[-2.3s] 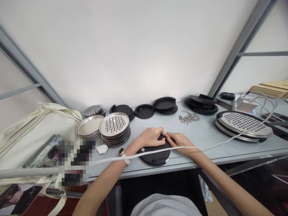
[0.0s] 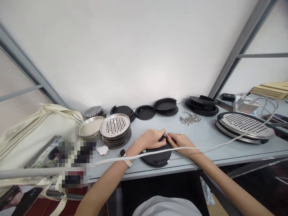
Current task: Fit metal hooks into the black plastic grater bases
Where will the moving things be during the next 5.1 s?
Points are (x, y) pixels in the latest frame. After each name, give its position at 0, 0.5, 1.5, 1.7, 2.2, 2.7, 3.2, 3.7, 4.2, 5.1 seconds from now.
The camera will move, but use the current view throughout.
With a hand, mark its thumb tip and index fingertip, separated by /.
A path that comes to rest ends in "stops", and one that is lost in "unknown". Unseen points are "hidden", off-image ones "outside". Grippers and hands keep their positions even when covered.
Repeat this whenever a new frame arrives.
black round grater base with steel rim: (156, 151) (156, 151) (156, 152) (156, 152) (156, 151) (156, 151) (150, 140) (150, 140) (154, 145) (154, 145)
left hand: (165, 139)/(162, 137) (165, 140)/(164, 138) (164, 139)/(162, 137) (165, 140)/(162, 137) (165, 140)/(162, 138) (164, 139)/(161, 138) (162, 136)/(163, 135) (162, 136)/(159, 134) (165, 139)/(162, 139) (166, 139)/(171, 133)

